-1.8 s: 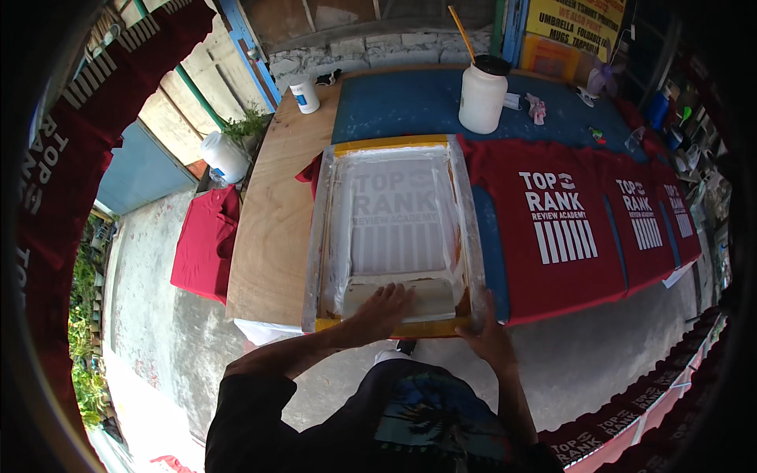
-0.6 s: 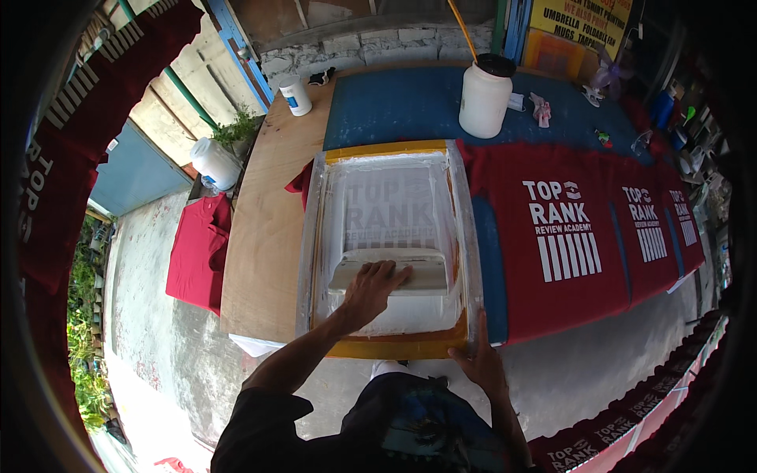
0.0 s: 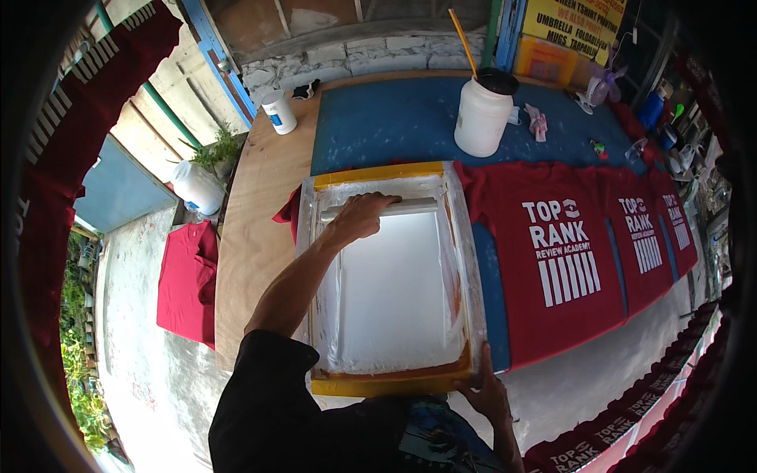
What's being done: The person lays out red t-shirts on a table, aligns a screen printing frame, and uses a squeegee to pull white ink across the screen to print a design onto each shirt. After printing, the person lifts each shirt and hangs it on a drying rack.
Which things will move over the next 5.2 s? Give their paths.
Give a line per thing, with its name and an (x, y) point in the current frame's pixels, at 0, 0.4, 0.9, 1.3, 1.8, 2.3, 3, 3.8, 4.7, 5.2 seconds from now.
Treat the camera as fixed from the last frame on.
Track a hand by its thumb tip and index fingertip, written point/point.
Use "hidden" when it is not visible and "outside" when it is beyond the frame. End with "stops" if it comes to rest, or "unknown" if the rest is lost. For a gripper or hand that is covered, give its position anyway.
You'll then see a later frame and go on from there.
squeegee: (381, 209) (370, 214) (398, 384) (421, 389) (501, 400) hidden hidden hidden hidden hidden
printed red t-shirt: (558, 254) (558, 254) (558, 254) (558, 254) (558, 254) (570, 249) (596, 248) (680, 198) hidden hidden
left hand: (372, 216)/(397, 200) (363, 222)/(385, 202) (389, 386)/(411, 363) (394, 400)/(416, 372) (562, 355)/(568, 332) (620, 292)/(626, 277) (656, 252)/(648, 246) unknown
right hand: (455, 386)/(490, 344) (455, 388)/(491, 347) (459, 393)/(494, 352) (482, 396)/(505, 365) (535, 352)/(524, 347) (554, 341)/(544, 332) (581, 342)/(573, 325) unknown

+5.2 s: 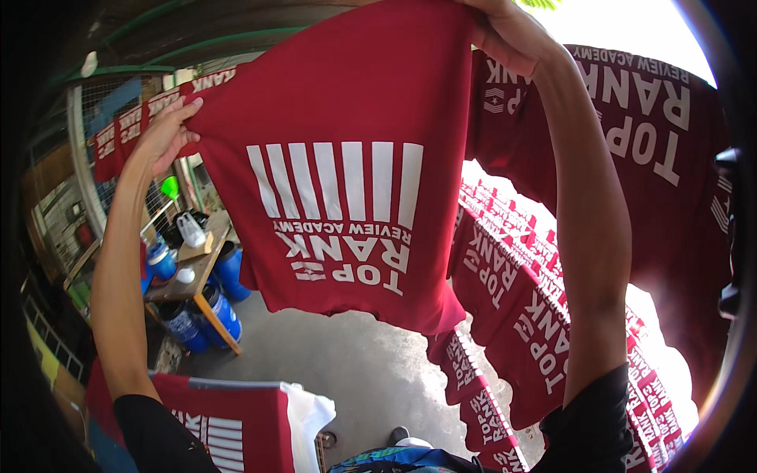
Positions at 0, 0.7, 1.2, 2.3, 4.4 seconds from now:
printed red t-shirt: (343, 183) (426, 118) (463, 95) (525, 82) (502, 121)
left hand: (198, 99)/(205, 98) (361, 61)/(360, 51) (415, 24)/(417, 17) (472, 1)/outside (324, 395)/(329, 405)
right hand: outside (478, 2)/outside outside outside outside

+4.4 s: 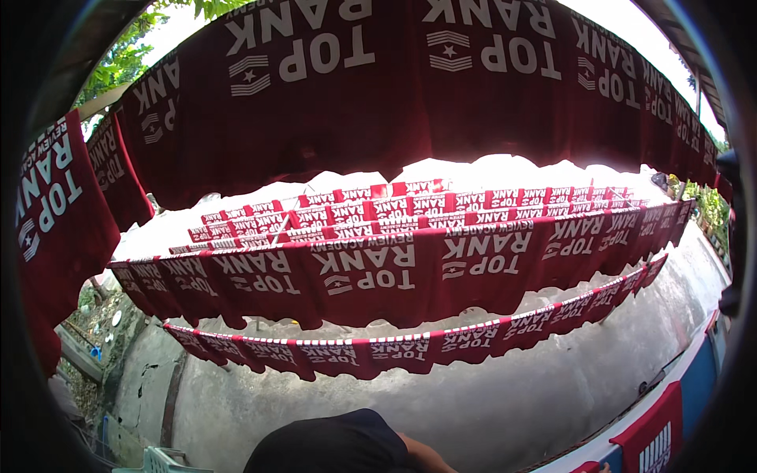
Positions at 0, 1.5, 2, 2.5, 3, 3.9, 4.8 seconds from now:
printed red t-shirt: hidden outside (247, 402) (211, 406) (203, 413) (172, 337) (168, 135)
left hand: outside (353, 441)/(370, 439) (127, 309)/(139, 318) (117, 294)/(112, 282) (119, 303)/(115, 291) (102, 221)/(108, 208) unknown

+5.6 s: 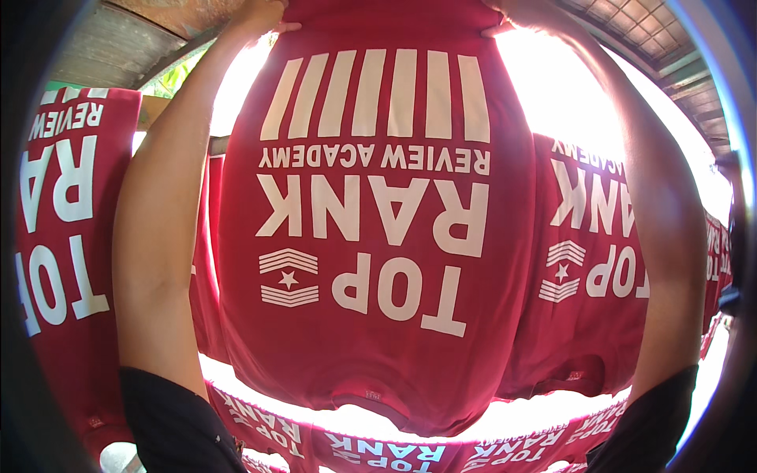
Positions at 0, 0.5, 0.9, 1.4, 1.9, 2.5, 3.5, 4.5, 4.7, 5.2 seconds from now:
printed red t-shirt: (373, 207) (407, 248) hidden hidden hidden hidden hidden hidden hidden hidden
left hand: (283, 3)/outside (352, 249)/(359, 245) (586, 404)/(586, 394) unknown
right hand: (484, 0)/outside (522, 101)/(504, 64) unknown

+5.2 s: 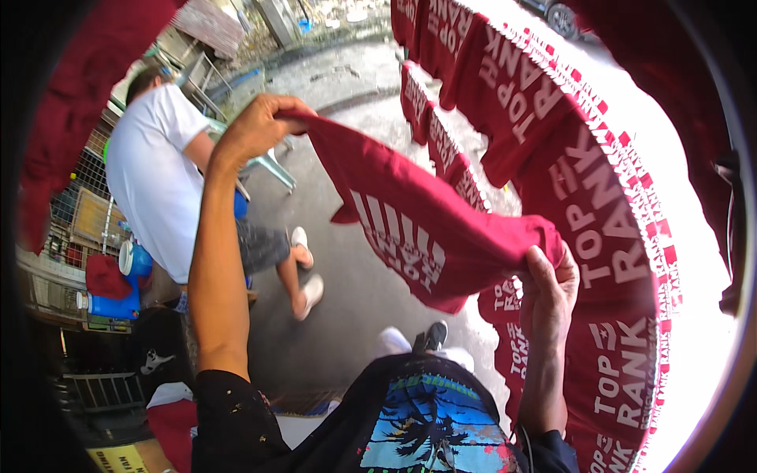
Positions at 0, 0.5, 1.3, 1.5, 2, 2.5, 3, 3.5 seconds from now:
printed red t-shirt: (414, 225) (359, 120) (366, 38) (354, 21) outside outside outside outside
left hand: (307, 126)/(315, 121) (312, 80)/(324, 77) (326, 5)/(338, 2) outside outside outside outside unknown
right hand: (537, 249)/(535, 237) (426, 141)/(443, 137) (403, 48)/(402, 50) (386, 28)/(393, 30) outside outside outside unknown

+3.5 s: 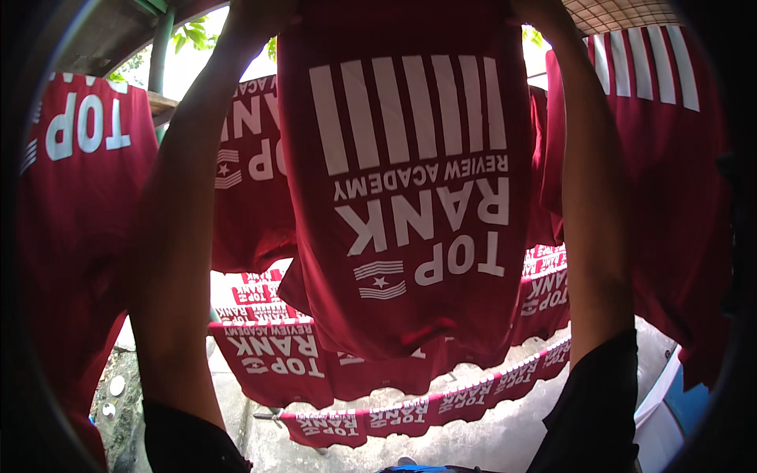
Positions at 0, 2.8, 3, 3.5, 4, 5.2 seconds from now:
left hand: outside outside/(498, 471) (552, 464)/(551, 459) (642, 438)/(641, 435) unknown

